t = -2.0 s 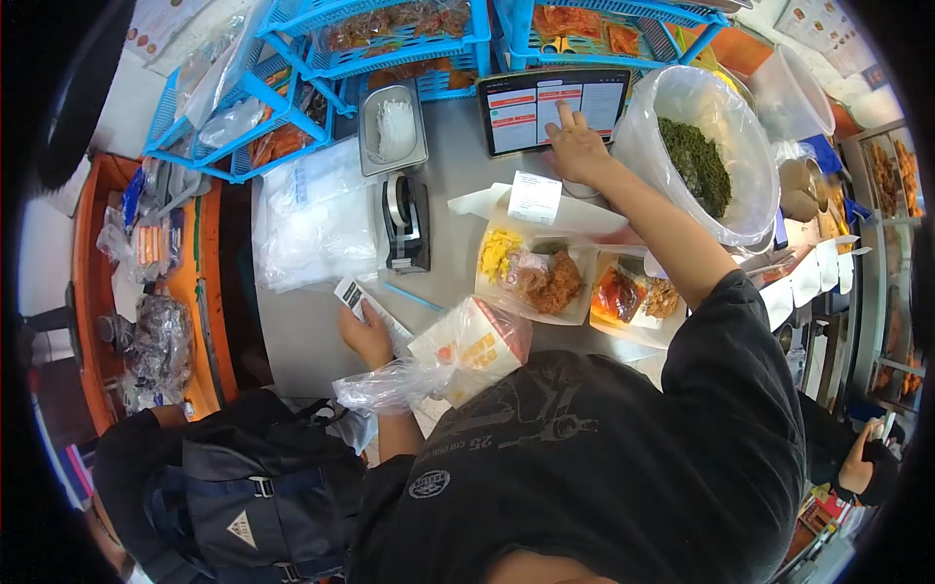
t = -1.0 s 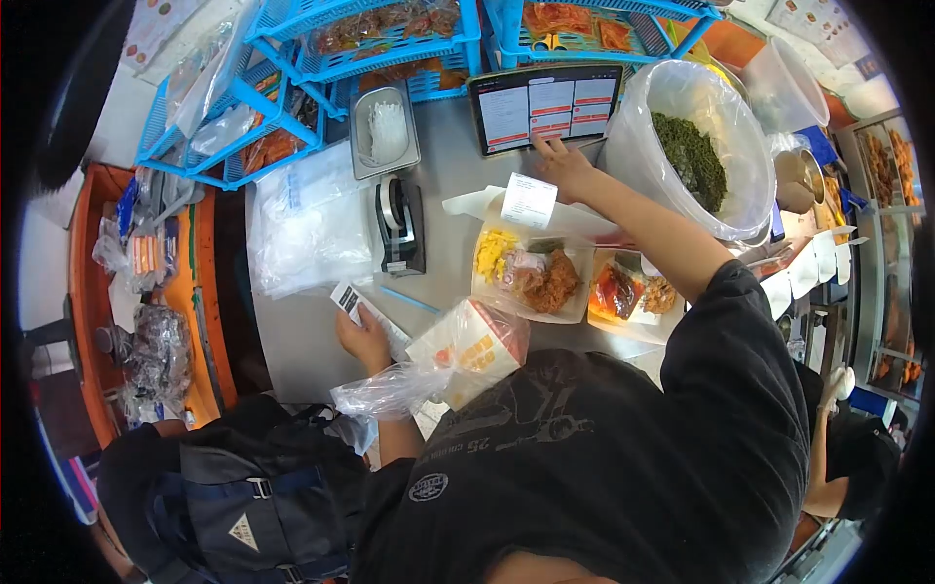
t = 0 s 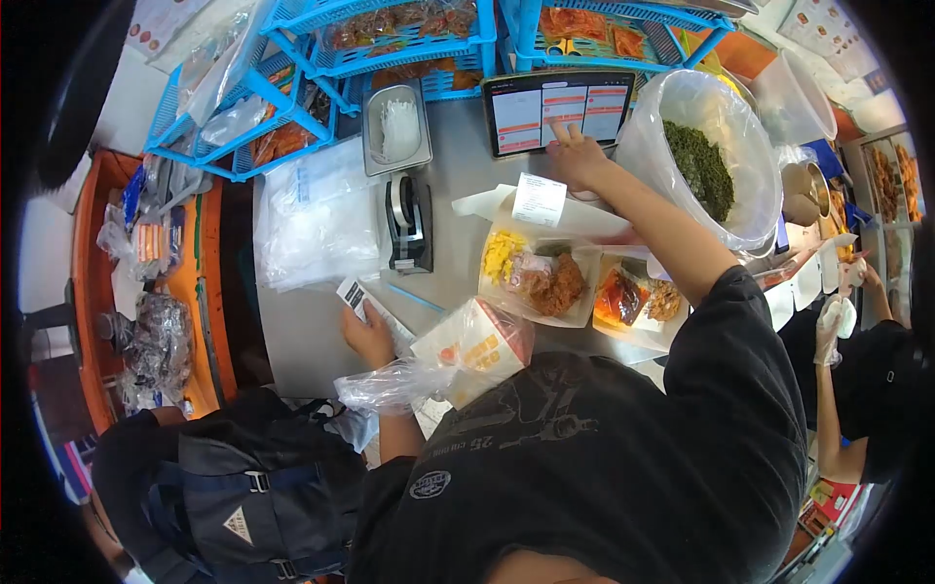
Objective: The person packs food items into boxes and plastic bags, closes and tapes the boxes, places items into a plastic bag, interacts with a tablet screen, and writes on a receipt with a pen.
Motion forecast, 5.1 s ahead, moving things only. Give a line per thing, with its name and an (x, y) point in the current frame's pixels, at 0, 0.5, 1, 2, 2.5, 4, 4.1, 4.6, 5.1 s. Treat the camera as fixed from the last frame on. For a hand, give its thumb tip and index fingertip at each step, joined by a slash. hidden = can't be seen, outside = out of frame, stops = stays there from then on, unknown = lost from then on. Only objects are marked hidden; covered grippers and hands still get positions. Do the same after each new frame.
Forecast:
food box in clear plastic bag: (473, 349) (473, 349) (473, 349) (451, 385) (370, 438) stops
long white receipt: (380, 312) (380, 313) (366, 325) (453, 402) (377, 443) (388, 463) (389, 468) (391, 461) (412, 354)
left hand: (368, 302)/(362, 304) (367, 302)/(359, 301) (346, 313)/(340, 309) (460, 407)/(463, 393) (353, 427)/(356, 418) (346, 444)/(340, 430) (347, 448)/(340, 434) (345, 425)/(329, 416) (343, 311)/(336, 299)
right hand: (559, 175)/(554, 150) (563, 199)/(554, 173) (551, 133)/(558, 110) (454, 314)/(451, 308) (397, 245)/(402, 254) (400, 248)/(409, 251) (393, 248)/(401, 254) (406, 287)/(420, 298) (439, 365)/(429, 309)

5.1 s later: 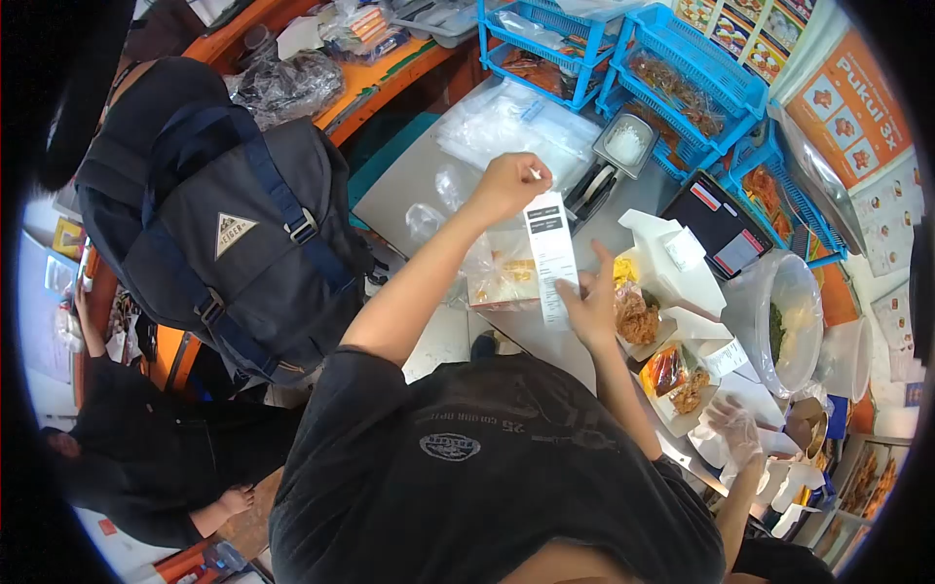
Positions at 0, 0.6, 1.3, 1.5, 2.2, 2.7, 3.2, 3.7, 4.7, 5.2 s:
food box in clear plastic bag: (505, 273) (505, 273) (505, 273) (505, 273) (505, 273) (505, 273) (504, 268) (457, 165) stops
long white receipt: (554, 258) (528, 290) (532, 286) (528, 291) (523, 277) (520, 263) (515, 256) (467, 147) stops
white receipt with QR code: (685, 250) (685, 250) (685, 250) (685, 250) (685, 250) (685, 250) (685, 250) (685, 250) (530, 283) (537, 281)
blue pen: (538, 240) (538, 240) (538, 240) (538, 240) (538, 240) (538, 240) (538, 240) (538, 240) (601, 293) (588, 314)
left hand: (549, 187)/(547, 178) (513, 236)/(519, 222) (512, 242)/(525, 239) (530, 250)/(541, 234) (518, 326)/(519, 319) (500, 303)/(486, 283) (498, 311)/(480, 259) (472, 188)/(423, 147) (527, 309)/(530, 272) (530, 307)/(530, 264)
right hand: (561, 283)/(595, 243) (527, 310)/(578, 273) (545, 307)/(585, 266) (535, 318)/(574, 275) (543, 347)/(542, 345) (518, 308)/(514, 318) (527, 295)/(538, 307) (655, 279)/(670, 270) (568, 271)/(563, 275) (567, 291)/(557, 290)

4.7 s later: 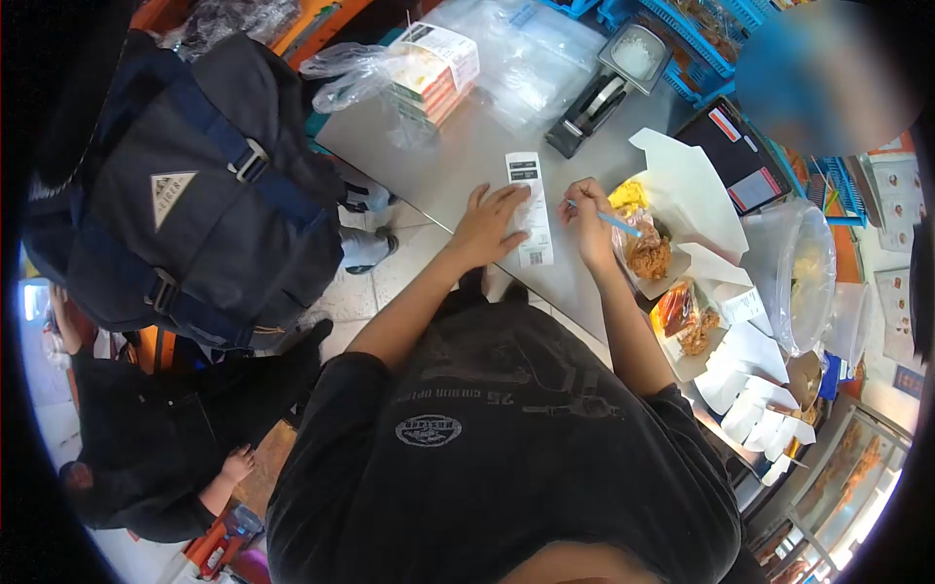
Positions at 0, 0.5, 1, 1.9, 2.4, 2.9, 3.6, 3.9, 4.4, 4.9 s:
blue pen: (611, 220) (606, 239) (714, 163) (697, 169) (702, 165) (706, 159) (712, 159) (703, 167) stops
right hand: (575, 194)/(568, 199) (575, 218)/(562, 216) (715, 181)/(740, 175) (691, 180)/(725, 171) (691, 174)/(728, 165) (696, 169)/(733, 161) (703, 166)/(744, 163) (695, 175)/(732, 166) (693, 176)/(726, 167) (693, 186)/(721, 179)

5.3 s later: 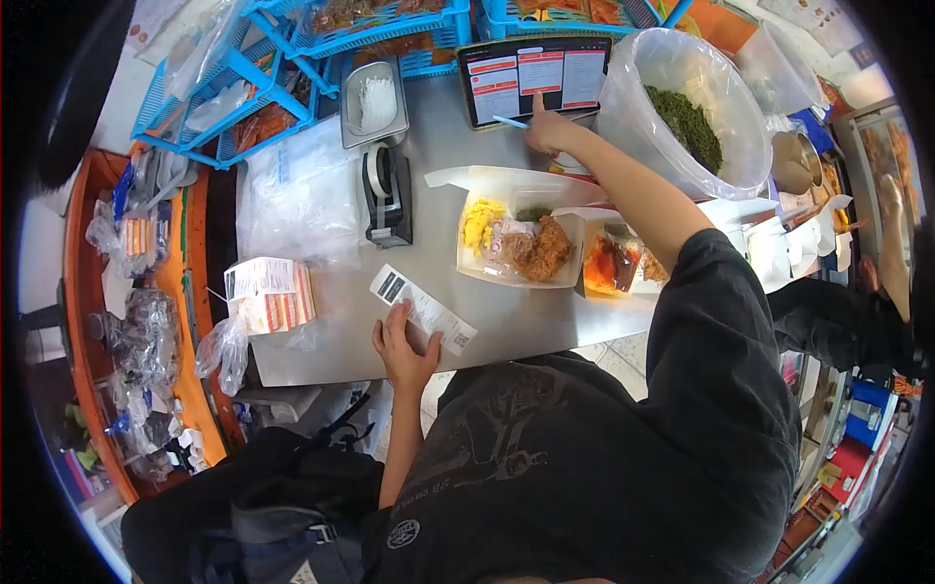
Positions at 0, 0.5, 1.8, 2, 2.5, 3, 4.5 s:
blue pen: (514, 123) (516, 124) (492, 316) (490, 305) (452, 291) (451, 306) hidden
left hand: (437, 335)/(406, 306) (437, 335)/(406, 305) (439, 337)/(394, 310) (438, 340)/(387, 313) (436, 340)/(388, 314) (436, 339)/(390, 314) (445, 342)/(412, 313)
right hand: (532, 139)/(545, 95) (526, 136)/(547, 93) (457, 305)/(453, 311) (451, 310)/(450, 315) (422, 309)/(425, 306) (421, 320)/(428, 318) (408, 322)/(392, 284)

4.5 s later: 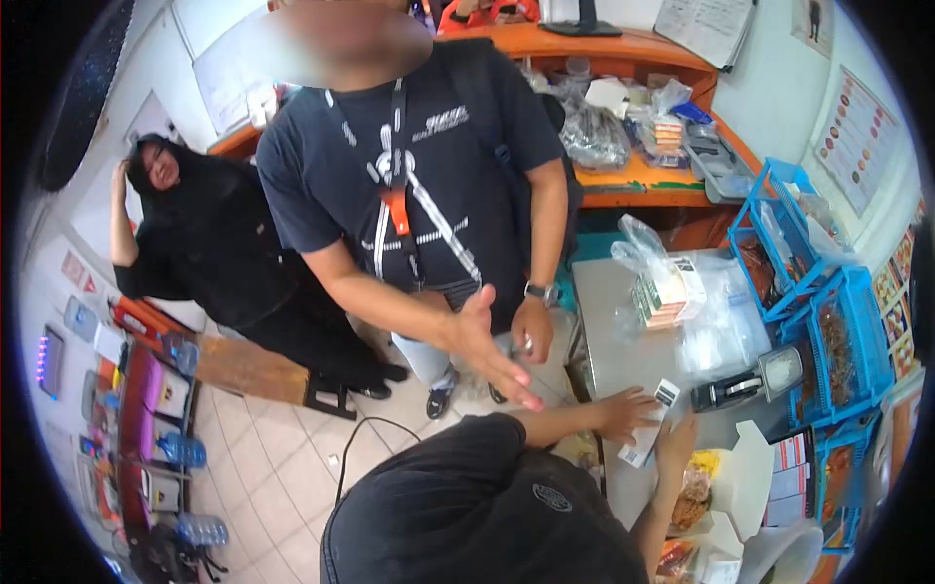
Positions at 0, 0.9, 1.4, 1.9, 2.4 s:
blue pen: hidden (680, 439) (680, 439) (678, 466) (664, 454)
left hand: (629, 442)/(661, 419) (579, 460)/(598, 436) (643, 444)/(662, 417) (637, 440)/(661, 410) (640, 435)/(663, 406)
right hand: (664, 418)/(689, 405) (545, 523)/(509, 470) (669, 463)/(672, 459) (660, 444)/(664, 445) (656, 427)/(657, 430)

